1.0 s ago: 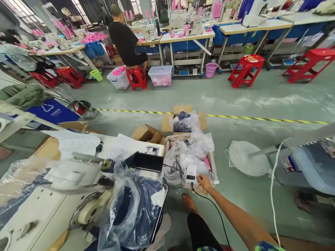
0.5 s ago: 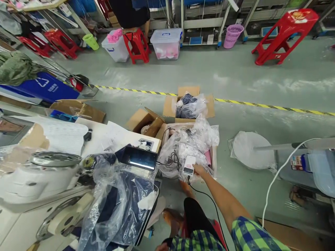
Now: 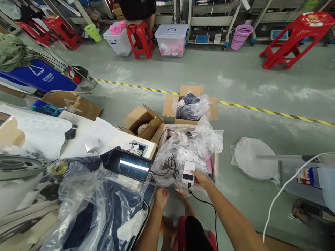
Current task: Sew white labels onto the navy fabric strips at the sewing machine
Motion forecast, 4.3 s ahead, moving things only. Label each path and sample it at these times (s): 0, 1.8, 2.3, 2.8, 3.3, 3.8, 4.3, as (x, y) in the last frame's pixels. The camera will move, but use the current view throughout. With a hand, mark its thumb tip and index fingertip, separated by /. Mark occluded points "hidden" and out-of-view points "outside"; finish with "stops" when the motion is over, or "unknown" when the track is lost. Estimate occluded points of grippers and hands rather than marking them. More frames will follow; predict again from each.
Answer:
white power bank: hidden (194, 175) (194, 175) (192, 175) (195, 176) (198, 185) (189, 192)
black charging cable: hidden (166, 236) (162, 229) (158, 223) (178, 218) (184, 209) (178, 225)
left hand: (163, 184)/(165, 185) (158, 220)/(170, 220) (166, 234)/(171, 225) (161, 227)/(166, 222) (180, 222)/(183, 220) (186, 215)/(189, 208) (178, 225)/(185, 233)

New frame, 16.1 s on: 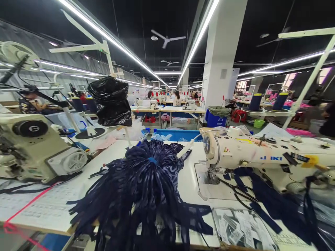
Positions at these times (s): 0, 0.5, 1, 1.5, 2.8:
bundle of navy fabric strips: (144, 192) (134, 189) (136, 174) stops

